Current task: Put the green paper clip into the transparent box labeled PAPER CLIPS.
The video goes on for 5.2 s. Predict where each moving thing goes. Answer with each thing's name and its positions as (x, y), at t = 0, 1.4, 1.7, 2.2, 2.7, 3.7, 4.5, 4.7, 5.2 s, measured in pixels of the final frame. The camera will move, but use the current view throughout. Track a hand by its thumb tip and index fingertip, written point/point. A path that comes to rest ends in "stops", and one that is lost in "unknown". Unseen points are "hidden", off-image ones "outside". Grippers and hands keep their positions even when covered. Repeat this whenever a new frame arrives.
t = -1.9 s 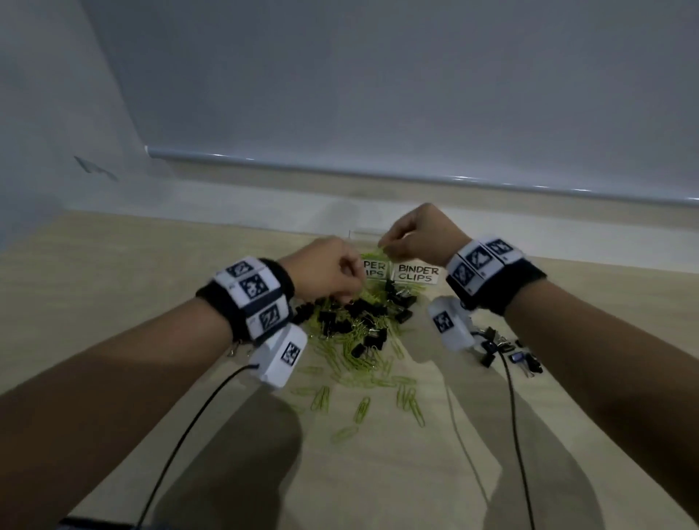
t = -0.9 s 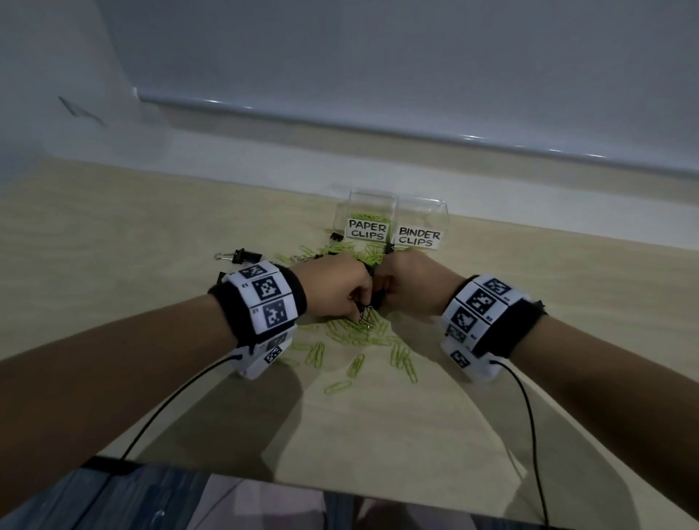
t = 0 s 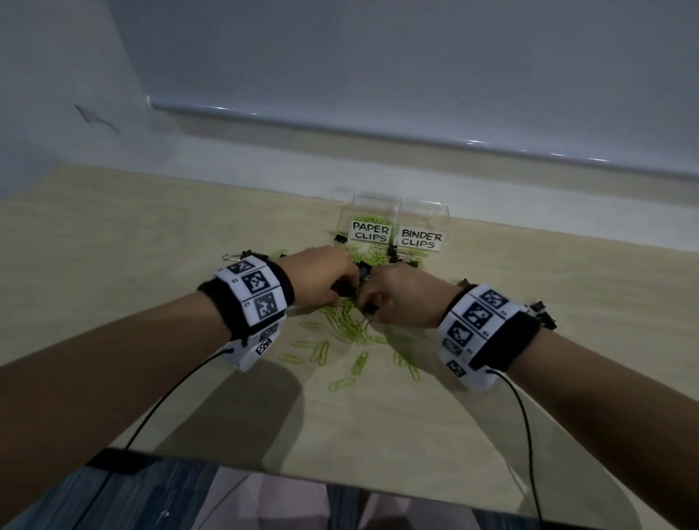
bunch of green paper clips: (347, 322) (347, 322) (347, 322) (348, 321) (361, 308) (368, 212) (370, 220) hidden hidden
left hand: (343, 300)/(354, 284) (295, 364)/(312, 321) (315, 351)/(328, 310) (342, 339)/(347, 306) (341, 301)/(334, 308) (373, 211)/(367, 201) (298, 267)/(309, 263) (346, 291)/(344, 276) (349, 307)/(349, 289)
right hand: (378, 310)/(360, 308) (443, 342)/(433, 306) (402, 372)/(399, 329) (345, 358)/(352, 308) (384, 309)/(380, 308) (387, 248)/(378, 246) (422, 267)/(421, 273) (408, 285)/(398, 286) (365, 323)/(382, 312)

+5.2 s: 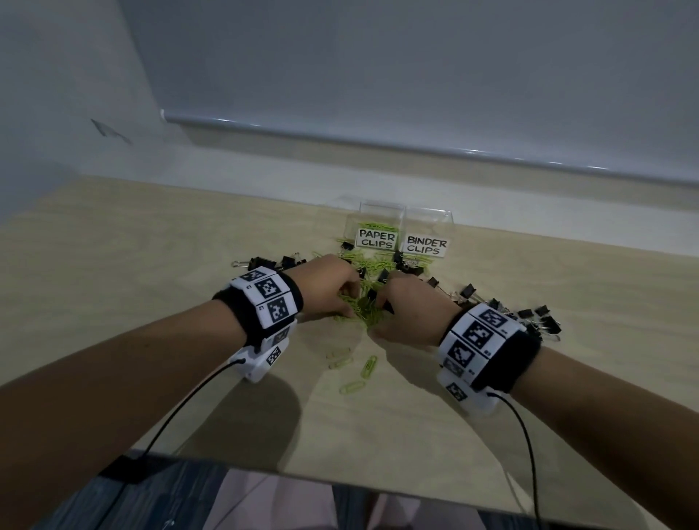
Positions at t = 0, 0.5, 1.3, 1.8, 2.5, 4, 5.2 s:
left hand: (357, 312)/(357, 294) (352, 290)/(354, 287) (371, 233)/(375, 234) (382, 285)/(382, 285) (342, 332)/(332, 299) (383, 213)/(385, 213) (367, 331)/(364, 310)
right hand: (373, 327)/(389, 317) (396, 310)/(392, 316) (400, 226)/(389, 229) (416, 277)/(410, 277) (362, 323)/(348, 298) (405, 258)/(395, 258) (389, 324)/(384, 308)

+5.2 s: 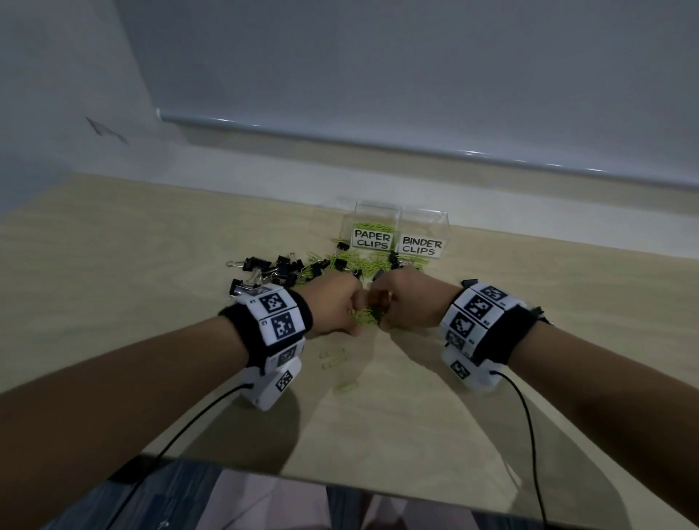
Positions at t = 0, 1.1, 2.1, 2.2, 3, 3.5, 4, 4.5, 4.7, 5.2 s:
left hand: (362, 332)/(359, 311) (377, 213)/(376, 208) (287, 281)/(283, 271) (276, 273)/(273, 266) (266, 288)/(265, 284) (284, 257)/(263, 254) (288, 265)/(273, 260) (296, 287)/(290, 277) (281, 270)/(287, 269) (277, 313)/(278, 295)
right hand: (384, 325)/(379, 309) (387, 220)/(387, 212) (329, 270)/(324, 267) (328, 264)/(324, 259) (328, 282)/(324, 278) (293, 260)/(310, 255) (304, 259)/(296, 259) (316, 284)/(311, 280) (332, 288)/(320, 291) (309, 292)/(305, 301)

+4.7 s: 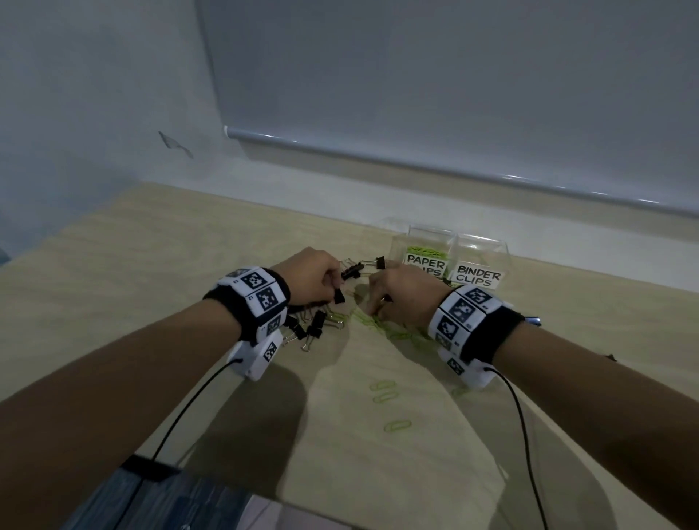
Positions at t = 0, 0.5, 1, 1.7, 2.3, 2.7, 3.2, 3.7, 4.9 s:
left hand: (332, 291)/(337, 290) (326, 335)/(328, 316) (330, 286)/(315, 281) (320, 305)/(322, 307) (318, 301)/(330, 308) (315, 301)/(317, 293) (294, 280)/(297, 280) (358, 289)/(367, 280) (353, 278)/(367, 272)
right hand: (384, 314)/(370, 315) (360, 317)/(354, 324) (365, 321)/(348, 324) (338, 323)/(314, 307) (361, 324)/(351, 328) (321, 319)/(328, 314) (341, 326)/(336, 327) (412, 283)/(396, 279) (431, 305)/(410, 307)

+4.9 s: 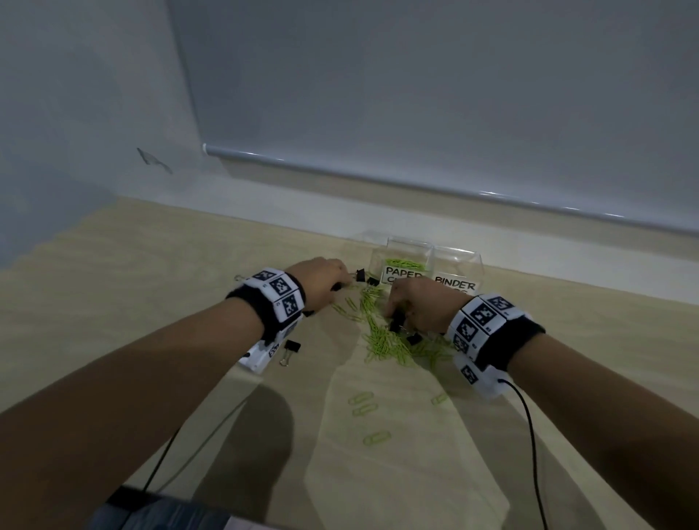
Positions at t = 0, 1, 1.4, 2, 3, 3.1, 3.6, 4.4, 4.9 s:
left hand: (333, 292)/(347, 285) (369, 311)/(371, 310) (408, 329)/(408, 319) (425, 322)/(418, 323) (434, 326)/(433, 316) (433, 324)/(432, 318) (413, 316)/(424, 304) (409, 311)/(414, 288) (414, 309)/(418, 283)
right hand: (409, 316)/(389, 319) (403, 333)/(389, 325) (424, 324)/(425, 316) (461, 340)/(451, 334) (473, 329)/(471, 319) (482, 348)/(481, 337) (458, 330)/(451, 322) (417, 312)/(418, 300) (423, 311)/(432, 291)

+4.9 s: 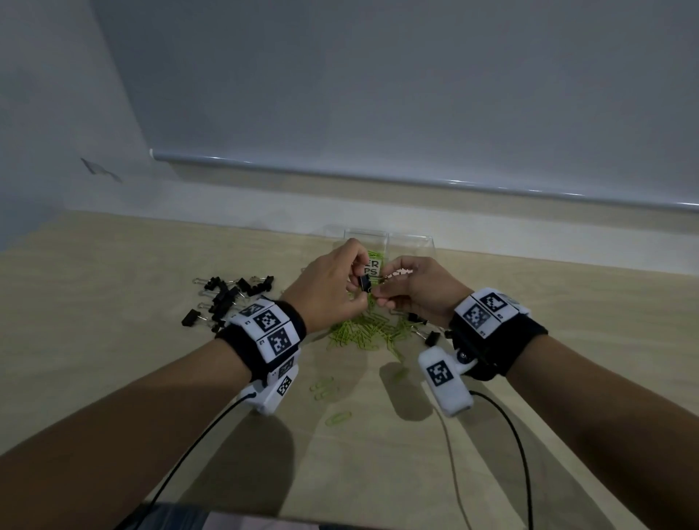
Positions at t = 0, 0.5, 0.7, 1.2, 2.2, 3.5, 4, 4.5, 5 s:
bunch of green paper clips: hidden hidden hidden (356, 324) (356, 324) (356, 324) (358, 336) (362, 325) (365, 228)
black binder clip: (366, 283) (357, 270) (349, 271) hidden hidden hidden hidden hidden hidden
left hand: (366, 293)/(367, 268) (360, 279)/(362, 265) (348, 276)/(347, 264) (249, 295)/(256, 296) (343, 317)/(346, 311) (333, 333)/(346, 322) (344, 362)/(349, 313) (354, 327)/(350, 325) (365, 238)/(356, 232)
right hand: (375, 294)/(383, 275) (375, 270)/(375, 258) (380, 295)/(376, 284) (409, 293)/(397, 289) (379, 310)/(376, 305) (331, 409)/(320, 393) (380, 355)/(379, 314) (378, 329)/(373, 328) (381, 231)/(383, 229)

